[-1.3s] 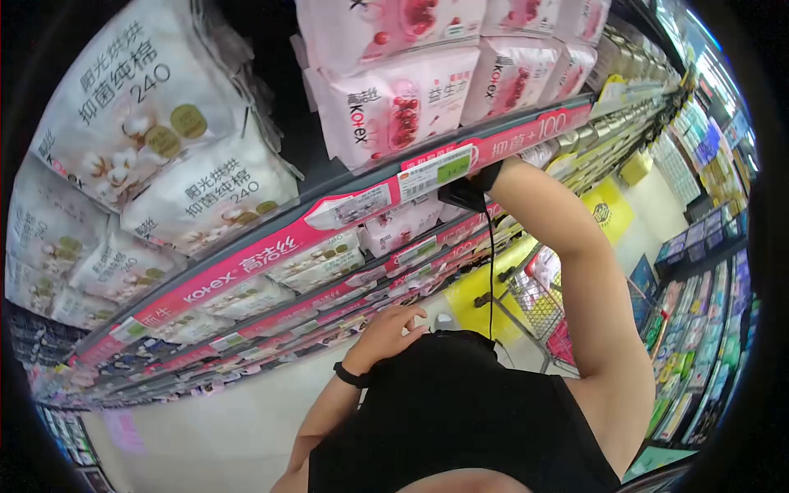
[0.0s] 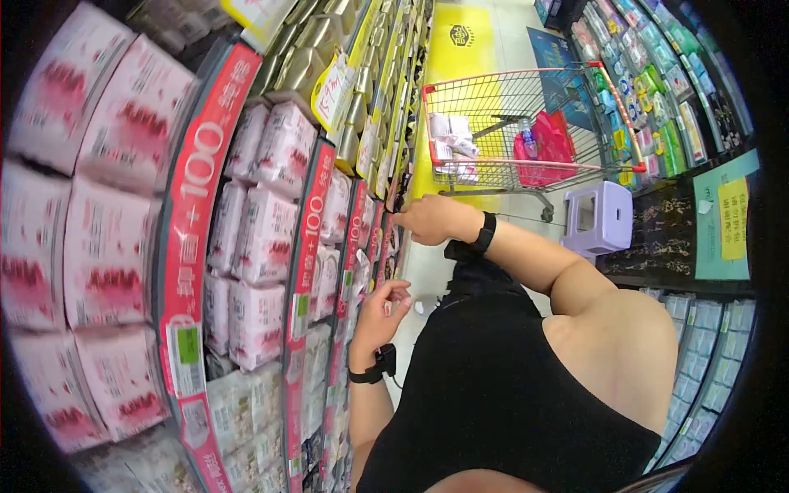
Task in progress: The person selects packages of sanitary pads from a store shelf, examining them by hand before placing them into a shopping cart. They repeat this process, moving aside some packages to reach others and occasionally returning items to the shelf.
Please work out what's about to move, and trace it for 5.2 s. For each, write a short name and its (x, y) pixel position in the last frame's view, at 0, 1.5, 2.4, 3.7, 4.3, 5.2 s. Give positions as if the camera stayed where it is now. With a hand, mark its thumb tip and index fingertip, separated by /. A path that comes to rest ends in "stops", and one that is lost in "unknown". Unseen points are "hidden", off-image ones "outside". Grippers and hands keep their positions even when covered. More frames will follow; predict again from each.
pink Kotex sanitary pad pack: (462, 147) (468, 107) (384, 231) (308, 303) (232, 197) hidden
left hand: (409, 301)/(407, 287) (455, 161)/(446, 156) (389, 263)/(359, 240) (401, 357)/(377, 346) (426, 364)/(404, 355) (411, 377)/(393, 374)
right hand: (417, 234)/(403, 222) (461, 113)/(467, 119) (395, 198)/(387, 215) (311, 301)/(279, 289) (230, 202)/(208, 193) (188, 168)/(163, 169)

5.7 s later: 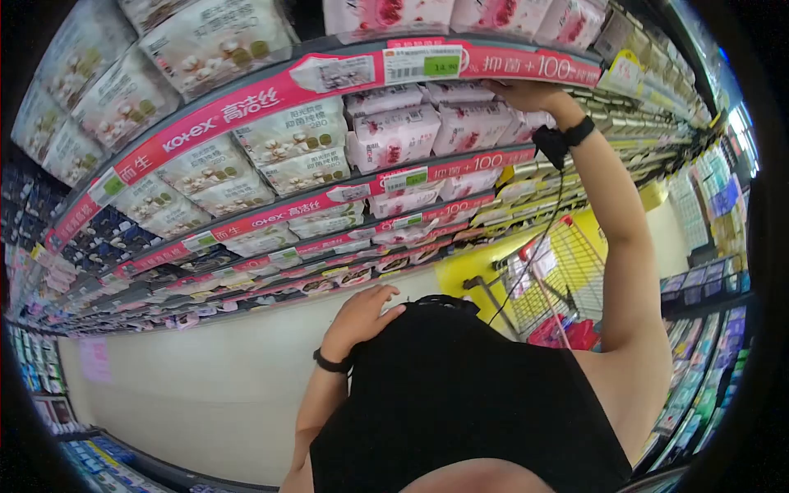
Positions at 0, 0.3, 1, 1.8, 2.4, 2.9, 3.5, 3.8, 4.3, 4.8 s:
pink Kotex sanitary pad pack: hidden hidden (588, 247) (535, 267) (560, 257) (465, 267) (455, 249) (455, 254) (472, 265) (487, 248)
left hand: (403, 310)/(396, 294) (434, 300)/(430, 284) (537, 280)/(535, 267) (555, 269)/(550, 263) (552, 278)/(549, 267) (476, 250)/(468, 235) (458, 270)/(440, 275) (455, 275)/(426, 246) (470, 287)/(445, 247) (494, 276)/(469, 256)
right hand: (488, 88)/(481, 74) (587, 136)/(584, 133) (612, 243)/(610, 244) (542, 262)/(536, 273) (564, 262)/(559, 260) (499, 286)/(506, 258) (474, 270)/(469, 228) (489, 259)/(479, 232) (509, 264)/(494, 240) (524, 229)/(512, 215)

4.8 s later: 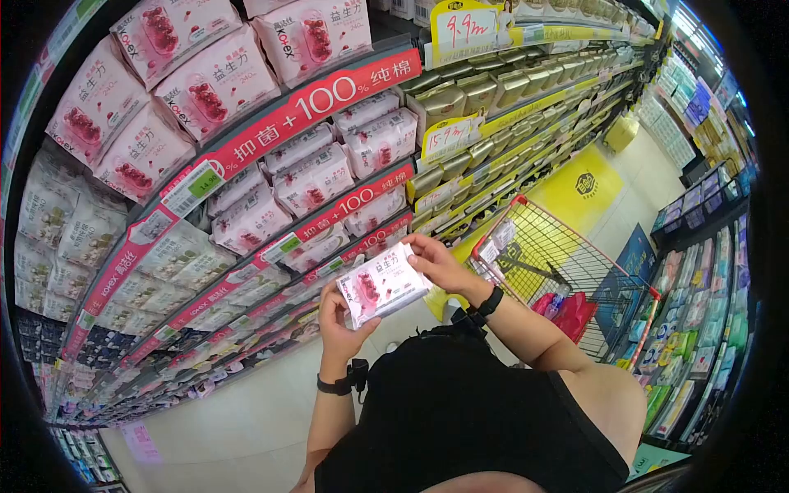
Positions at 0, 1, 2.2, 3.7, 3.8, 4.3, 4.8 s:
pink Kotex sanitary pad pack: (382, 285) (396, 278) (385, 135) hidden hidden hidden hidden
left hand: (380, 318)/(351, 305) (395, 300)/(367, 272) (416, 363)/(415, 341) (384, 359)/(377, 344) (385, 358)/(377, 343) (390, 356)/(383, 344) (391, 356)/(386, 344)
right hand: (406, 261)/(395, 247) (431, 273)/(423, 227) (418, 151)/(389, 116) (349, 89)/(342, 64) (348, 92)/(341, 66) (344, 97)/(340, 68) (334, 122)/(329, 89)

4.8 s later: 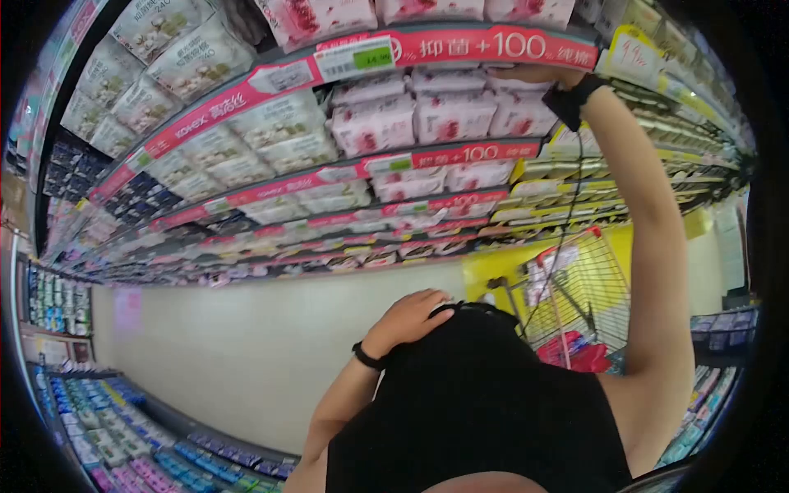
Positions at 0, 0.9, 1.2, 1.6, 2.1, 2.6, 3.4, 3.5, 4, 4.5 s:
pink Kotex sanitary pad pack: hidden (546, 289) (546, 289) (540, 290) (548, 293) (585, 277) (430, 253) (417, 257) (401, 254) (402, 250)
left hand: (448, 314)/(446, 301) (543, 304)/(543, 293) (574, 300)/(572, 291) (562, 292)/(559, 284) (556, 289)/(554, 280) (525, 304)/(528, 291) (422, 274)/(399, 219) (413, 276)/(400, 236) (409, 293)/(393, 255) (399, 277)/(383, 235)
right hand: (492, 74)/(491, 44) (631, 213)/(624, 220) (593, 274)/(587, 273) (540, 290)/(541, 286) (550, 297)/(549, 287) (586, 281)/(588, 276) (446, 271)/(456, 231) (433, 281)/(442, 236) (409, 269)/(432, 219) (407, 268)/(440, 212)

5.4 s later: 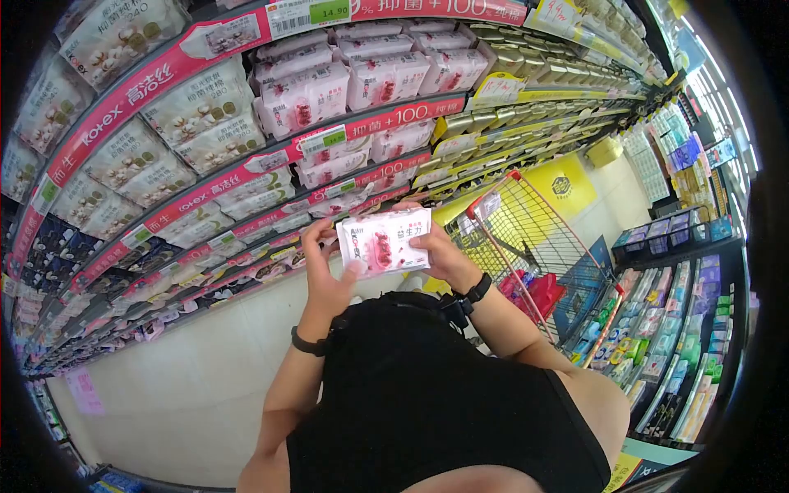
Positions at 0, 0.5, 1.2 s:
pink Kotex sanitary pad pack: (383, 242) (347, 240) (342, 73)
left hand: (361, 258)/(328, 220) (352, 267)/(307, 222) (311, 278)/(291, 256)
right hand: (410, 241)/(393, 208) (374, 244)/(382, 192) (374, 68)/(380, 44)

